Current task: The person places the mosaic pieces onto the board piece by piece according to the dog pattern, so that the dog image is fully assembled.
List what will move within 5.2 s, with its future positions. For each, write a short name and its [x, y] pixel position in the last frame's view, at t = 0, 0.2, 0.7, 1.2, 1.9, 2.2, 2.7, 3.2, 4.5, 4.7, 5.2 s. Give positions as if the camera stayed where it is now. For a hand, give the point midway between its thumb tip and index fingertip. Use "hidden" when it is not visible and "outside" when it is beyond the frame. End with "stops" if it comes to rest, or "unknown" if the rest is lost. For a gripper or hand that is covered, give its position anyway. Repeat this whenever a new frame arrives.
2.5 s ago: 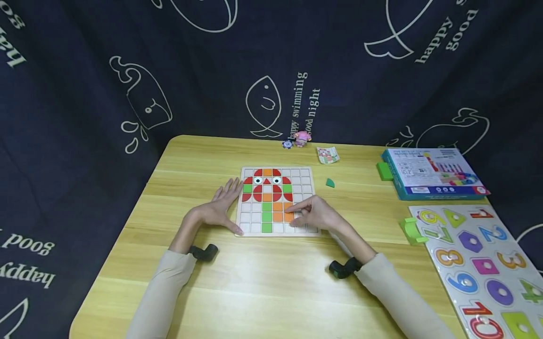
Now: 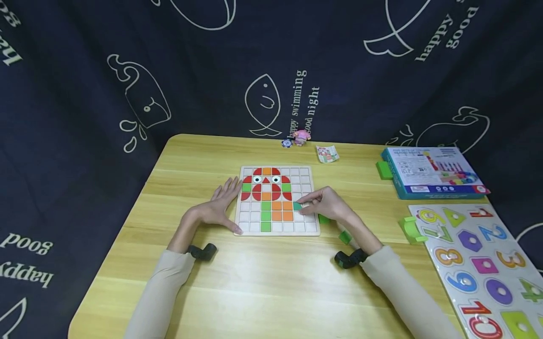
green square mosaic piece: [323, 219] [323, 219] [324, 221] [306, 217] [299, 218] stops
green square mosaic piece: [345, 236] [345, 236] [345, 236] [345, 236] [345, 236] [345, 236] [345, 236] [345, 236] [340, 239] [337, 237] [332, 234]
right hand: [305, 207] [320, 206] [331, 223] [314, 218] [305, 219] [305, 217] [303, 217] [305, 216] [348, 241] [344, 240] [338, 236]

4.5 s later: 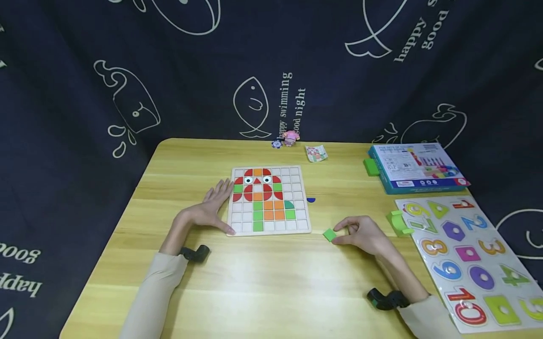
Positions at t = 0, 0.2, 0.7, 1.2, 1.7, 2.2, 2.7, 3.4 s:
green square mosaic piece: [330, 234] [328, 233] [323, 230] [293, 222] stops
right hand: [338, 236] [334, 235] [329, 232] [300, 224] [297, 226] [314, 201] [316, 203] unknown

